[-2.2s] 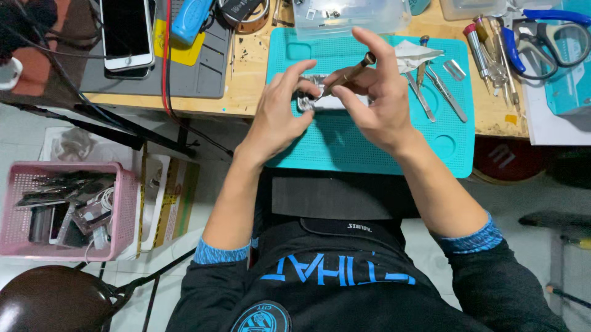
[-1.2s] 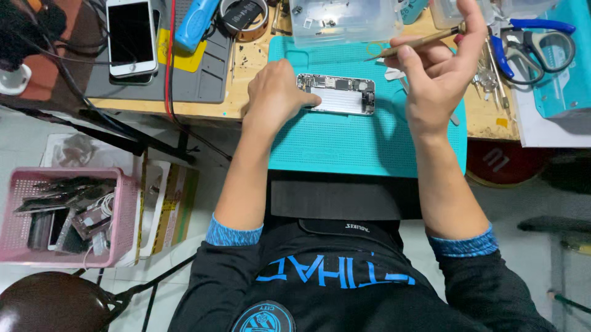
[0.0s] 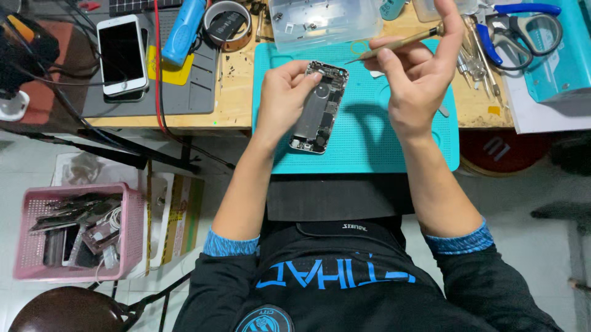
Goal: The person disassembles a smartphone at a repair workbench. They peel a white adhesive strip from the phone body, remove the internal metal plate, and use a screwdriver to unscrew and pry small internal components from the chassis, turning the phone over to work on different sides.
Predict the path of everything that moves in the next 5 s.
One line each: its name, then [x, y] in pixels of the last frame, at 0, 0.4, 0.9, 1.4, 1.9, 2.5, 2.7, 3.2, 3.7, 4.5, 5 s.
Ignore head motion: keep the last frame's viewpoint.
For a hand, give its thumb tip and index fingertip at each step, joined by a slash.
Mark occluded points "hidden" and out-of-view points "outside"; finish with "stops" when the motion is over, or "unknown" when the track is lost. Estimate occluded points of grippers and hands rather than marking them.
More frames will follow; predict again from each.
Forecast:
opened smartphone chassis: [319, 108] [323, 110] [321, 111] [321, 111] [318, 112] [317, 113] [317, 113] [318, 114] [292, 100] [305, 89] [331, 94]
brass precision screwdriver: [397, 44] [374, 51] [362, 51] [354, 52] [339, 51] [333, 52] [330, 52] [331, 58] outside outside [361, 42]
left hand: [319, 75]/[322, 73] [321, 74]/[329, 71] [320, 74]/[328, 73] [320, 74]/[327, 72] [314, 79]/[320, 83] [313, 79]/[320, 78] [312, 78]/[318, 80] [316, 80]/[321, 79] [271, 76]/[267, 64] [282, 82]/[282, 58] [308, 81]/[309, 58]
right hand: [384, 48]/outside [364, 59]/[405, 14] [351, 58]/[384, 11] [346, 57]/[373, 15] [333, 60]/[334, 22] [330, 57]/[324, 25] [328, 59]/[321, 22] [332, 63]/[328, 22] [340, 4]/outside [320, 12]/[321, 5] [337, 60]/[335, 50]

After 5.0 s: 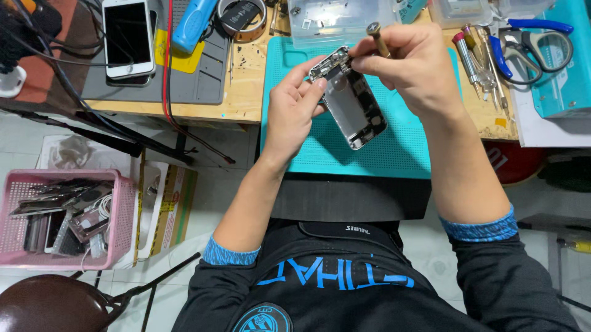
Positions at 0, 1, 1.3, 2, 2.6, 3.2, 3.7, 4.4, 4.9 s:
opened smartphone chassis: [348, 98] [328, 115] [329, 115] [330, 116] [329, 113] [329, 112] [326, 114] [324, 116] [321, 118]
brass precision screwdriver: [382, 48] [357, 65] [349, 66] [345, 65] [364, 62] [358, 59] [356, 61] stops
left hand: [323, 82]/[325, 59] [323, 77]/[328, 63] [324, 80]/[331, 61] [327, 77]/[333, 62] [324, 74]/[326, 63] [326, 75]/[327, 61] [324, 73]/[325, 70] [322, 74]/[321, 73] [318, 76]/[320, 76]
right hand: [356, 64]/[355, 54] [345, 75]/[350, 60] [336, 75]/[349, 60] [337, 69]/[351, 56] [344, 69]/[349, 62] [336, 70]/[337, 66] [337, 74]/[335, 65] [333, 75]/[334, 70] [338, 77]/[336, 68]

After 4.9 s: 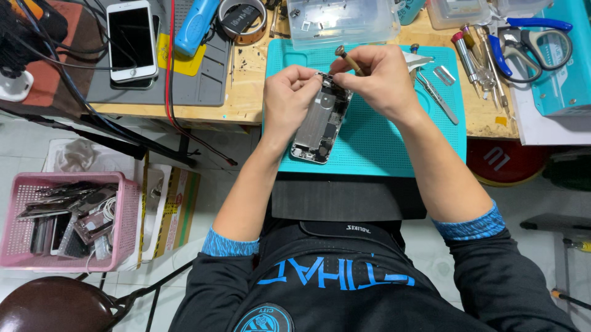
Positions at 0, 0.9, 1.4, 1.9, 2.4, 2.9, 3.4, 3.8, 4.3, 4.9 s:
opened smartphone chassis: [321, 118] [317, 83] [334, 91] [334, 95] [336, 95] stops
brass precision screwdriver: [354, 65] [328, 92] [349, 89] [349, 93] [352, 93] [375, 69] [368, 53] [392, 26] [332, 2] [332, 6]
left hand: [317, 77]/[320, 77] [287, 78]/[293, 71] [297, 84]/[291, 63] [301, 111]/[303, 94] [305, 113]/[303, 105] [306, 84]/[293, 93] [338, 80]/[339, 80] [308, 68]/[312, 75] [309, 60]/[290, 27] [309, 61]/[290, 28]
right hand: [337, 77]/[336, 68] [323, 113]/[329, 61] [349, 111]/[338, 52] [348, 114]/[333, 60] [345, 117]/[336, 62] [363, 57]/[348, 76] [365, 44]/[356, 57] [377, 26]/[376, 28] outside outside

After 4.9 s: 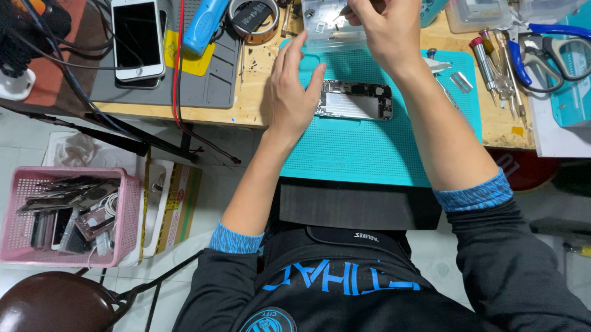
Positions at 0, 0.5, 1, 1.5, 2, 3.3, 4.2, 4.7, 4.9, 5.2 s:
brass precision screwdriver: [348, 9] [360, 12] [418, 44] [426, 57] [427, 60] [422, 66] [329, 72] [324, 75] [321, 79] [318, 80]
left hand: [322, 66]/[304, 32] [319, 62]/[304, 33] [365, 85]/[360, 64] [365, 85]/[366, 77] [362, 84]/[364, 76] [359, 92]/[358, 82] [297, 99]/[291, 103] [298, 100]/[295, 103] stops
right hand: outside outside/[363, 1] [418, 39]/[406, 42] [428, 51]/[417, 51] [429, 58]/[419, 53] [414, 65]/[413, 58] [321, 89]/[323, 39] [317, 93]/[313, 45] [315, 95]/[309, 47] [312, 94]/[303, 50]

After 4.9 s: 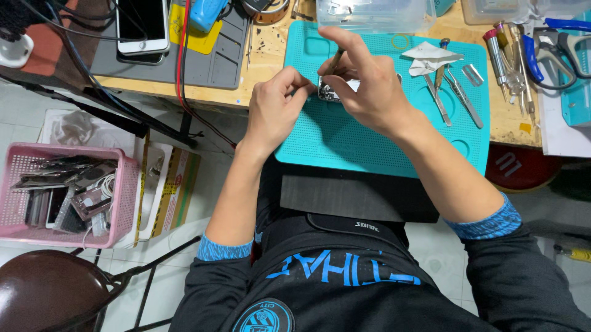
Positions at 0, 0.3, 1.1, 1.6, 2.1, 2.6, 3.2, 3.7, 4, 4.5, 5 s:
brass precision screwdriver: [333, 63] [330, 64] [328, 67] [328, 70] [329, 66] [323, 66] [390, 50] [429, 66] [425, 67] [420, 67] [421, 64]
left hand: [308, 86]/[305, 88] [310, 86]/[306, 86] [322, 113]/[318, 110] [320, 116]/[325, 112] [321, 107]/[324, 103] [320, 110]/[321, 107] [341, 94]/[335, 92] [370, 85]/[367, 81] [371, 86]/[368, 82] [370, 87]/[367, 84] [365, 92]/[360, 77]
right hand: [326, 80]/[324, 28] [323, 79]/[318, 31] [329, 63]/[316, 24] [329, 68]/[318, 27] [328, 72]/[321, 29] [322, 75]/[308, 36] [389, 52]/[399, 27] [423, 69]/[456, 41] [418, 73]/[449, 48] [413, 74]/[442, 58] [415, 71]/[444, 51]

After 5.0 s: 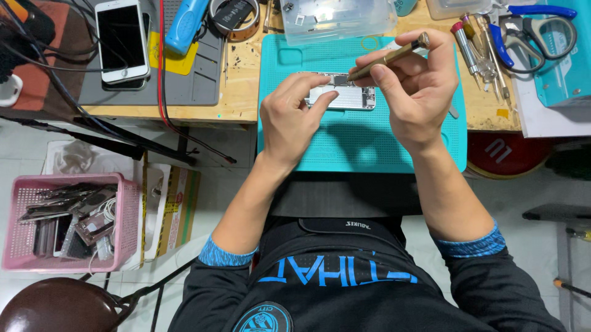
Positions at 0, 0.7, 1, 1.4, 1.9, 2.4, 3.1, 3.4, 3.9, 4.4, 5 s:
opened smartphone chassis: [336, 91] [336, 91] [336, 91] [335, 91] [335, 106] [298, 63] [288, 57] [288, 58] [288, 59] [288, 58] [283, 60]
brass precision screwdriver: [384, 60] [372, 63] [342, 68] [372, 56] [411, 41] [411, 41] [377, 75] [380, 78] [373, 86] [369, 87] [352, 88]
left hand: [336, 92]/[329, 79] [307, 101]/[298, 64] [301, 117]/[294, 57] [306, 113]/[310, 59] [327, 108]/[317, 95] [293, 68]/[305, 38] [242, 37]/[307, 31] [241, 36]/[308, 33] [240, 36]/[309, 34] [242, 36]/[309, 34] [241, 44]/[299, 37]
right hand: [380, 67]/[403, 45] [370, 67]/[393, 45] [341, 73]/[357, 42] [364, 61]/[393, 25] [408, 42]/[449, 3] [407, 43]/outside [369, 79]/[403, 45] [375, 81]/[412, 47] [364, 90]/[398, 59] [360, 90]/[392, 58] [343, 90]/[361, 61]

